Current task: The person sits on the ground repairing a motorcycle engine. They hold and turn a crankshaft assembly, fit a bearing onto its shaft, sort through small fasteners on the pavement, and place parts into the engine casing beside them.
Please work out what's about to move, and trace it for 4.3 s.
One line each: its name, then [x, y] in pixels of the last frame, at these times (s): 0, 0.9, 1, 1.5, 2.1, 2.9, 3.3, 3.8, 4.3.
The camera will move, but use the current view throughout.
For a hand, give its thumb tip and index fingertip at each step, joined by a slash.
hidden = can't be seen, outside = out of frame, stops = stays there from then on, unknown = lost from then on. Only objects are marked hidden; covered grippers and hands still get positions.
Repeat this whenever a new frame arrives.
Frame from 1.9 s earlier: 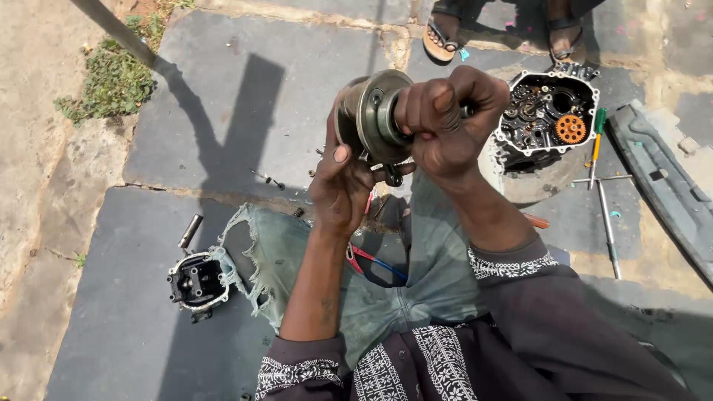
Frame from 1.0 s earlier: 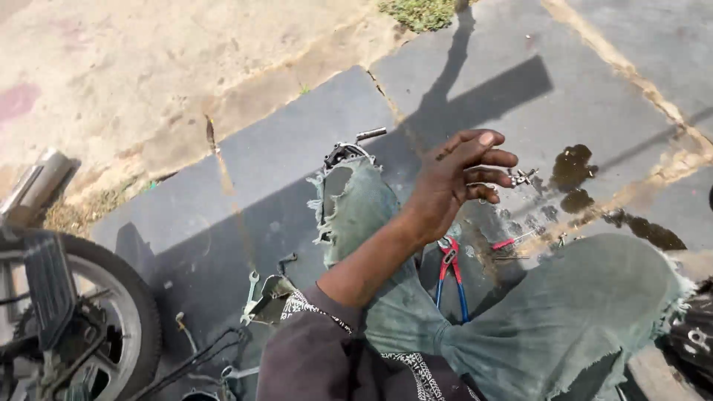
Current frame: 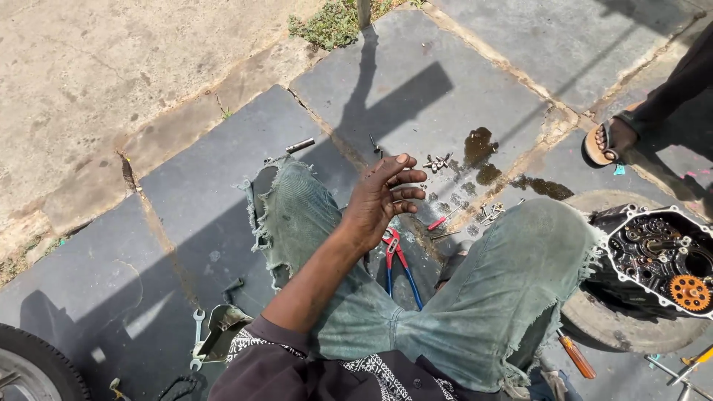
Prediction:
blue and grey rag: [549, 385] [565, 369] [560, 294] [352, 153] [388, 264] [394, 262] [395, 272] [403, 271] [403, 271]
engine valve: [372, 143] [372, 143] [372, 143] [372, 143] [372, 143] [372, 143] [375, 147] [382, 117] [412, 135]
engine valve: [379, 151] [379, 151] [379, 151] [379, 151] [379, 151] [378, 145] [378, 143] [379, 111] [397, 112]
left hand: [399, 158]/[412, 164] [418, 207]/[433, 205] [458, 239]/[467, 218] [462, 234]/[457, 220] [444, 277]/[439, 260] [466, 312]/[451, 273] [460, 313]/[456, 292] [424, 178]/[415, 174] [458, 198]/[456, 183]

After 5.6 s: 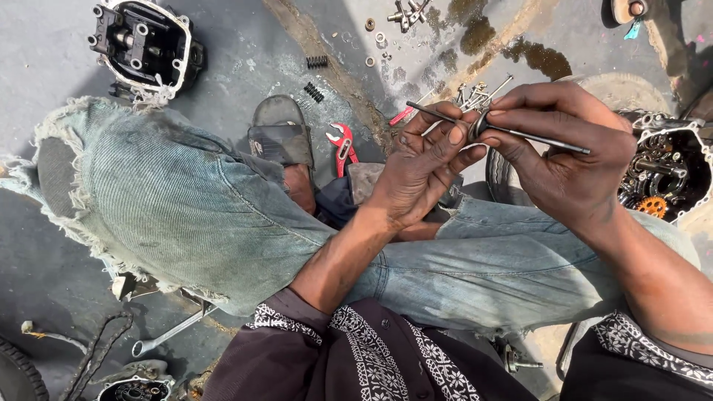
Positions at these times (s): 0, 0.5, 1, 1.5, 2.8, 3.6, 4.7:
engine valve: [441, 116] [437, 120] [437, 120] [438, 124] [434, 126] [437, 130] [466, 138]
engine valve: [533, 137] [520, 147] [523, 135] [516, 158] [522, 132] [559, 132] [492, 114]
left hand: [451, 137]/[456, 119] [449, 136]/[460, 120] [447, 135]/[460, 120] [448, 136]/[462, 125] [441, 132]/[461, 145] [450, 136]/[461, 124] [469, 143]/[484, 106]
right hand: [483, 134]/[499, 113] [478, 141]/[488, 121] [476, 141]/[485, 125] [478, 144]/[487, 129] [486, 125]/[491, 110] [534, 140]/[531, 122] [501, 133]/[490, 112]

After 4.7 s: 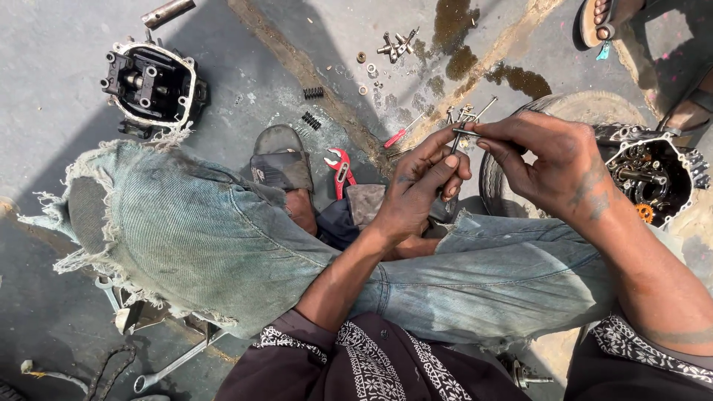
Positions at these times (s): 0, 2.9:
left hand: [456, 160]/[468, 125] [289, 176]/[208, 143]
right hand: [484, 150]/[473, 132] [462, 27]/outside

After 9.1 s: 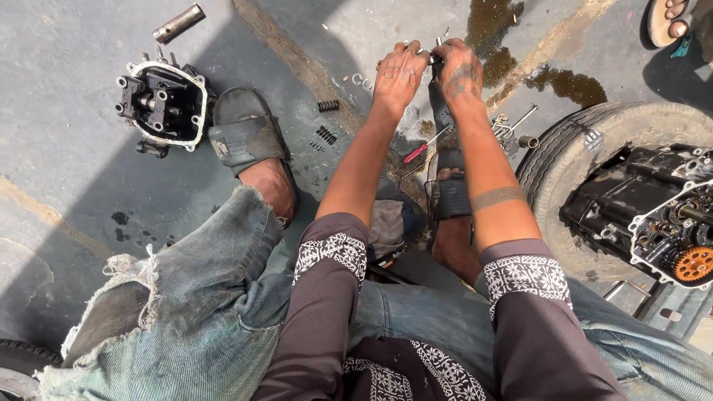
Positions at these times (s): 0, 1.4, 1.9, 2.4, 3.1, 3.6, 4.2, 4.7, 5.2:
bunch of metal rocker arms and pins: [433, 53] [435, 38] hidden hidden [201, 273] [214, 277] [220, 277] stops
left hand: [413, 68]/[421, 62] [396, 42]/[398, 37] unknown
right hand: [441, 73]/[435, 52] [435, 44]/[434, 24] [150, 86]/[111, 80] unknown

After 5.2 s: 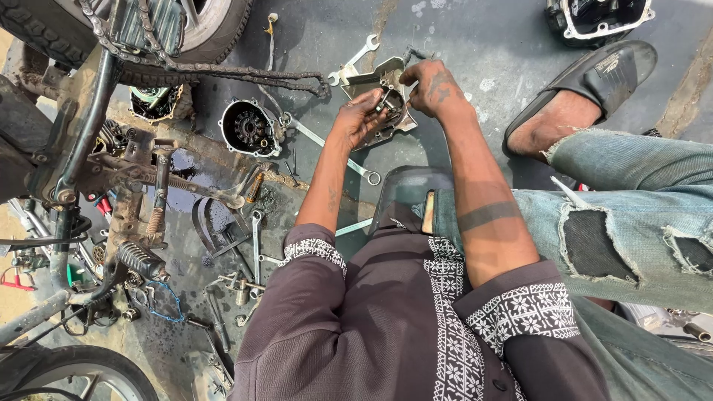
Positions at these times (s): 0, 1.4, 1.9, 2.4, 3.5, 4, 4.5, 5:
bunch of metal rocker arms and pins: [385, 100] [410, 117] stops
small valve retainers and washers: [704, 217] [704, 217] [704, 217] hidden hidden outside outside outside
left hand: [376, 95]/[381, 93] [368, 118]/[356, 113] outside unknown
right hand: [414, 103]/[401, 81] [457, 2]/outside unknown

